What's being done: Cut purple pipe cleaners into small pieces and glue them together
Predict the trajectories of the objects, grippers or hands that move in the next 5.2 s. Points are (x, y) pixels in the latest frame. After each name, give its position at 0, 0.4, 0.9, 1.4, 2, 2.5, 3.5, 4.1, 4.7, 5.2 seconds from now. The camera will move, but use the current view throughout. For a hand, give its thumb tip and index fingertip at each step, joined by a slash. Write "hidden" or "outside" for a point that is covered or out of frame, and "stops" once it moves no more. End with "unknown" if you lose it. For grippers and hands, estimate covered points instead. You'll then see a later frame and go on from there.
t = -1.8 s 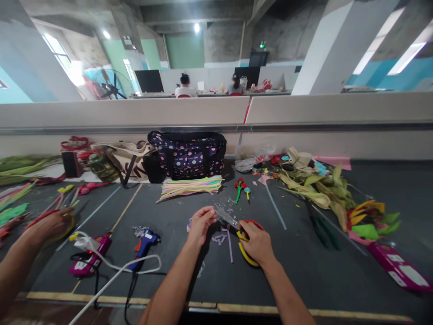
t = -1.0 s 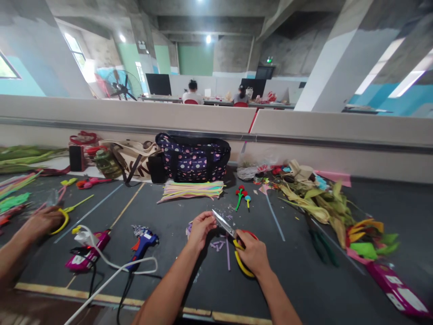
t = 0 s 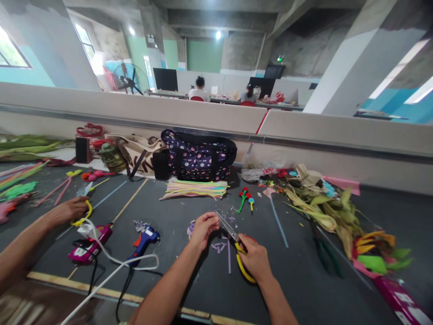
scissors with red and yellow handles: (239, 243) (244, 238) (247, 235) (250, 234) (249, 234) (249, 236) (244, 239) (242, 239) stops
short purple pipe cleaner piece: hidden hidden hidden hidden hidden (227, 231) (220, 218) stops
left hand: (218, 218)/(217, 216) (218, 218)/(217, 214) (203, 212)/(205, 207) (205, 215)/(209, 214) (228, 239)/(227, 240) (225, 233)/(228, 232) (220, 218)/(218, 216) stops
right hand: (244, 249)/(237, 241) (248, 245)/(245, 233) (251, 243)/(249, 233) (252, 243)/(251, 232) (251, 243)/(249, 232) (251, 244)/(249, 232) (248, 246)/(243, 235) (247, 246)/(242, 234) stops

